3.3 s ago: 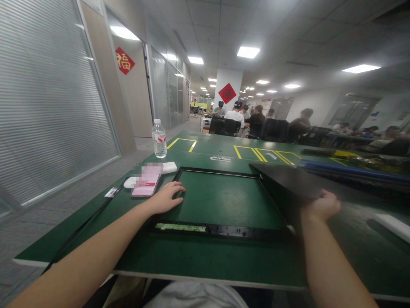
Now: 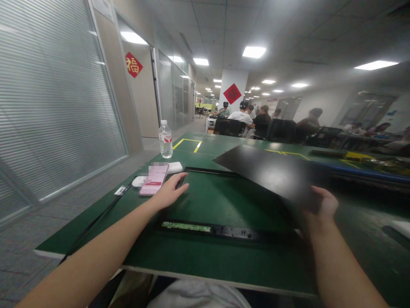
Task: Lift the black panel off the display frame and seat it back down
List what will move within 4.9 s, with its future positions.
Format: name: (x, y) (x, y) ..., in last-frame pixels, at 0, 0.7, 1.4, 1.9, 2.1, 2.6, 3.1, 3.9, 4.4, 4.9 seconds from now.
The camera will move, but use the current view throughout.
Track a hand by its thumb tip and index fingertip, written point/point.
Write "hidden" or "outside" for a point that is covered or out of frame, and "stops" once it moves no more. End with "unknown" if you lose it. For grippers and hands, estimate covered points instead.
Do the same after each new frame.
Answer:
flat black panel: hidden (235, 182) (217, 182) (220, 187) (221, 189) (224, 192) stops

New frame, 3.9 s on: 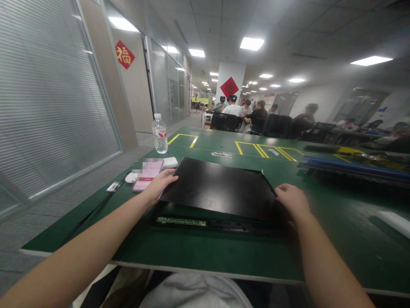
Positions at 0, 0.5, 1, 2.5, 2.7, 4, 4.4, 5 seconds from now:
left hand: (181, 178)/(179, 172) (181, 178)/(179, 171) (182, 179)/(179, 172) (183, 183)/(182, 179) (181, 184)/(181, 184) (179, 187)/(178, 183) (181, 188)/(180, 181) (174, 214)/(190, 194)
right hand: (277, 190)/(276, 192) (277, 192)/(275, 193) (277, 191)/(274, 193) (278, 192)/(275, 193) (277, 191)/(274, 193) (277, 190)/(274, 193) (277, 191)/(274, 193) (263, 197)/(258, 189)

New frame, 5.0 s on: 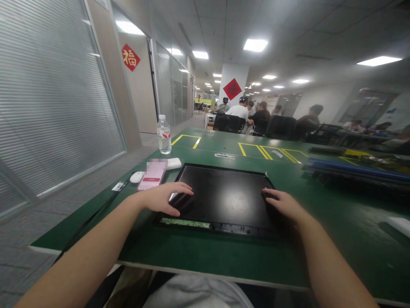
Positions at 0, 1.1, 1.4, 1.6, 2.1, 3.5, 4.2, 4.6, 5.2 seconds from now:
left hand: (178, 215)/(193, 195) (173, 215)/(196, 196) (174, 215)/(195, 197) (182, 208)/(192, 191) (174, 188)/(180, 186) (172, 188)/(181, 180) (175, 188)/(184, 175) (178, 181)/(181, 172) (185, 185)/(186, 176)
right hand: (267, 199)/(261, 191) (267, 198)/(260, 194) (267, 198)/(261, 194) (268, 196)/(263, 192) (277, 198)/(272, 195) (282, 202)/(272, 195) (280, 203)/(272, 196) (281, 201)/(274, 193) (284, 201)/(276, 191)

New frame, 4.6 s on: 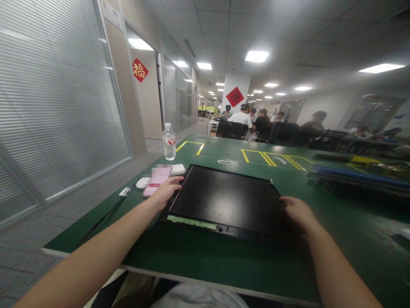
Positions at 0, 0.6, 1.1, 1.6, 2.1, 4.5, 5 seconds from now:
flat black panel: (227, 197) (228, 197) (227, 197) (227, 196) (226, 194) (299, 190) (301, 192)
left hand: (182, 187)/(185, 178) (189, 191)/(190, 182) (187, 189)/(188, 179) (189, 189)/(190, 178) (189, 185)/(192, 173) (194, 201)/(195, 183) (194, 202)/(196, 187)
right hand: (286, 209)/(279, 201) (289, 209)/(280, 199) (287, 209)/(278, 200) (287, 210)/(277, 200) (285, 206)/(277, 198) (320, 200)/(329, 200) (311, 201)/(313, 197)

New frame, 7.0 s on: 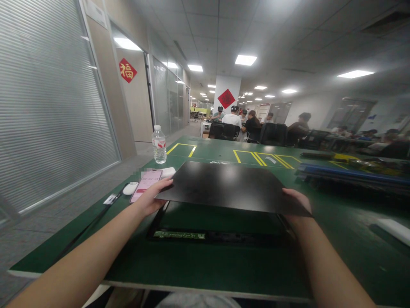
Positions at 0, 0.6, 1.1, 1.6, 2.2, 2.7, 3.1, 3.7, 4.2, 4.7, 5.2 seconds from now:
flat black panel: (229, 185) (218, 188) (213, 187) (212, 187) (213, 189) (213, 191) (214, 192) (217, 194) stops
left hand: (176, 183)/(179, 175) (170, 179)/(176, 172) (167, 177)/(173, 167) (168, 178)/(173, 169) (171, 184)/(173, 172) (171, 187)/(170, 176) (172, 188)/(172, 178) (177, 191)/(175, 181) (178, 188)/(175, 182) (179, 191)/(175, 185) (179, 194)/(175, 187)
right hand: (281, 191)/(280, 187) (267, 197)/(261, 200) (272, 194)/(270, 189) (275, 195)/(272, 188) (280, 192)/(274, 193) (282, 192)/(273, 194) unknown

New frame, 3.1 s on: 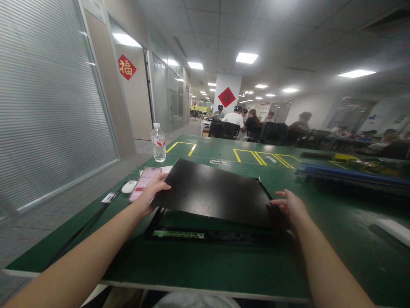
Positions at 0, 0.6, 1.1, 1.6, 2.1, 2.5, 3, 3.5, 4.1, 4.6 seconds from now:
left hand: (171, 187)/(171, 177) (176, 190)/(174, 180) (177, 187)/(175, 181) (178, 190)/(174, 184) (178, 193)/(174, 185) (178, 193)/(174, 186) (178, 194)/(174, 187) (177, 194)/(174, 187) (177, 193)/(180, 182) (178, 192)/(178, 181)

